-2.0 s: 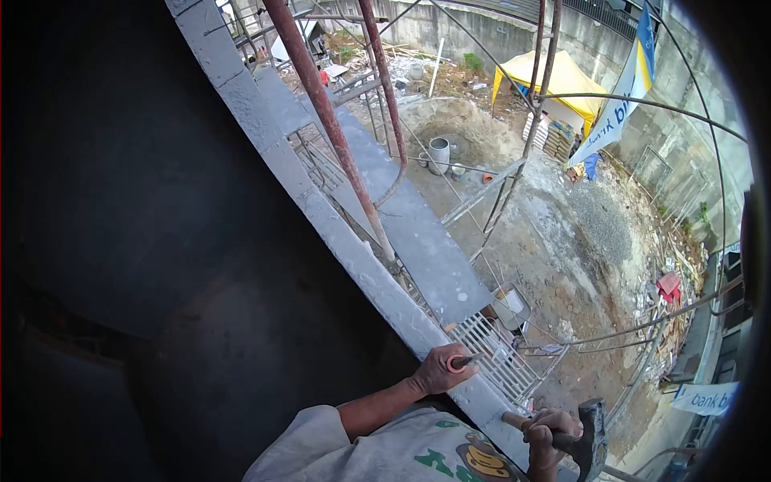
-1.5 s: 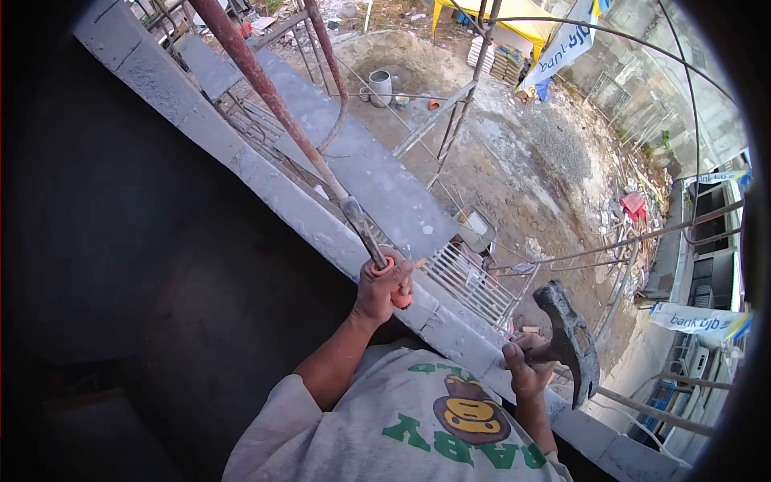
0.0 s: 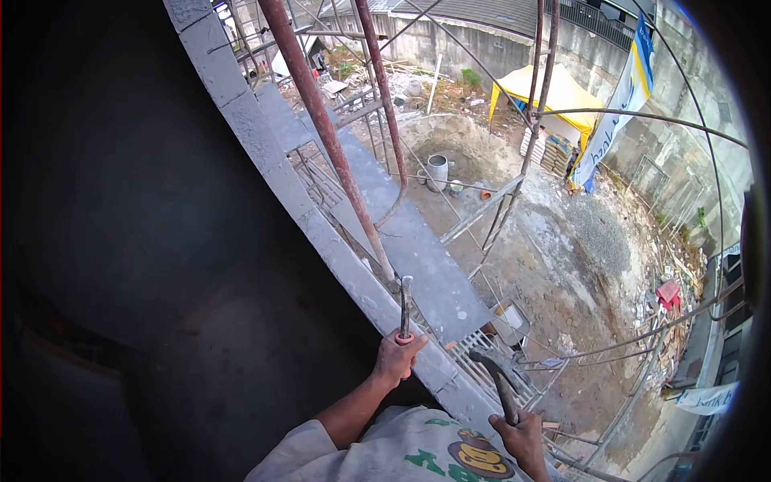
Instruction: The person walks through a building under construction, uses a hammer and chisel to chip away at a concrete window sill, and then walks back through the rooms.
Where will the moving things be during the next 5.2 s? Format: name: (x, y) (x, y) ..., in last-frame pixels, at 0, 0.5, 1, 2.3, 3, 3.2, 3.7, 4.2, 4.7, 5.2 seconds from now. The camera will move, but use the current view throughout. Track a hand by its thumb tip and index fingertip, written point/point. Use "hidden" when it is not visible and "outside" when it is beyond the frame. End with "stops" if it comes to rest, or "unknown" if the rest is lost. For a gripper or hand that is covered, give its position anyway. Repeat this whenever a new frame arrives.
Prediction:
claw hammer: (505, 393) (498, 387) (493, 355) (470, 400) (468, 399) (469, 399) (473, 395) stops
chisel with orange handle: (405, 328) (426, 336) (456, 371) (417, 356) (419, 344) (422, 345) (420, 331) (425, 332) (430, 339) (430, 338)
left hand: (427, 338)/(415, 341) (432, 331)/(432, 316) (434, 342)/(480, 361) (445, 356)/(437, 355) (445, 343)/(436, 343) (448, 344)/(437, 344) (445, 331)/(434, 332) (448, 333)/(437, 334) (451, 338)/(439, 339) (453, 338)/(440, 338)
right hand: (493, 421)/(503, 429) (486, 419)/(493, 423) (476, 391)/(480, 372) (465, 424)/(479, 424) (466, 425)/(479, 424) (466, 425)/(480, 424) (471, 422)/(483, 421) (475, 419)/(485, 417) stops

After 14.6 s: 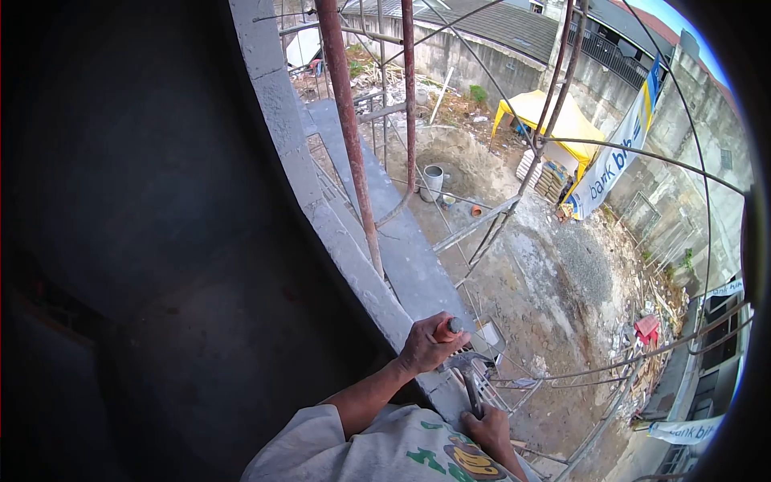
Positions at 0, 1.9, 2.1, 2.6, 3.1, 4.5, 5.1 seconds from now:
claw hammer: (471, 388) (447, 409) (351, 441) (263, 476) (245, 425) (152, 441) (203, 412)
chisel with orange handle: (449, 330) outside outside outside outside (139, 472) outside
left hand: (468, 336)/(454, 333) outside outside outside outside (138, 470)/(142, 473) outside
right hand: (465, 415)/(476, 418) (439, 420)/(445, 424) (358, 456)/(363, 457) outside/(280, 479) (250, 432)/(255, 426) (155, 447)/(157, 443) (205, 414)/(207, 413)

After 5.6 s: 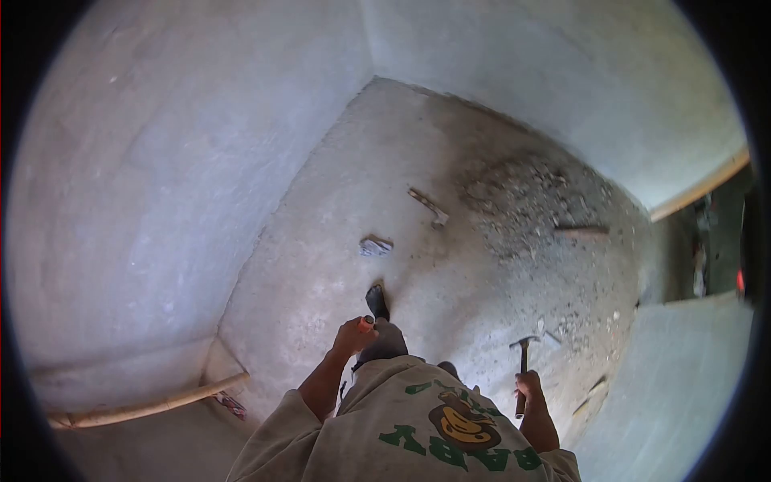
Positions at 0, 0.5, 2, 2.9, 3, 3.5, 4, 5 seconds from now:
claw hammer: (524, 365) (452, 276) (316, 233) (322, 466) (322, 471) outside outside hidden
chisel with orange handle: (365, 324) (258, 270) (338, 388) (441, 450) (437, 452) outside outside outside
left hand: (377, 333)/(368, 327) (271, 271)/(265, 273) (328, 375)/(337, 380) (429, 452)/(440, 446) (425, 456)/(437, 449) outside outside outside
right hand: (513, 378)/(516, 379) (451, 286)/(456, 291) (325, 230)/(328, 226) (314, 461)/(309, 456) (315, 468)/(308, 462) outside outside outside

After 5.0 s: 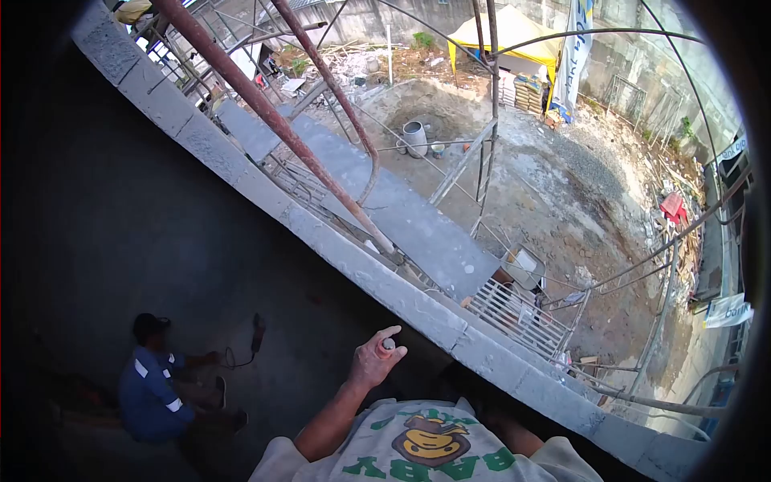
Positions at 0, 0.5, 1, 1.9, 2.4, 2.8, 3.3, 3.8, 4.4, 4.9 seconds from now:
claw hammer: hidden hidden hidden hidden (381, 392) (346, 433) (325, 424) (345, 385) (357, 352) (387, 338)
chisel with orange handle: (385, 348) (416, 336) (414, 335) (415, 337) (339, 416) (330, 440) (326, 433) (342, 399) (347, 364) (381, 351)
wooden board: (430, 348) (430, 348) (430, 348) (430, 348) (430, 348) (430, 348) (399, 329) (402, 351) (374, 309) (382, 316)
left hand: (406, 351)/(397, 332) (436, 342)/(421, 313) (434, 343)/(420, 314) (427, 346)/(419, 320) (352, 409)/(353, 409) (330, 431)/(335, 419) (340, 427)/(338, 425) (361, 394)/(358, 389) (370, 361)/(367, 356) (395, 356)/(391, 349)
right hand: (476, 394)/(484, 398) (486, 373)/(490, 376) (482, 374)/(485, 375) (467, 391)/(466, 385) (401, 418)/(409, 410) (379, 454)/(383, 440) (378, 350)/(375, 326) (393, 351)/(398, 346) (372, 346)/(371, 332) (401, 365)/(414, 367)

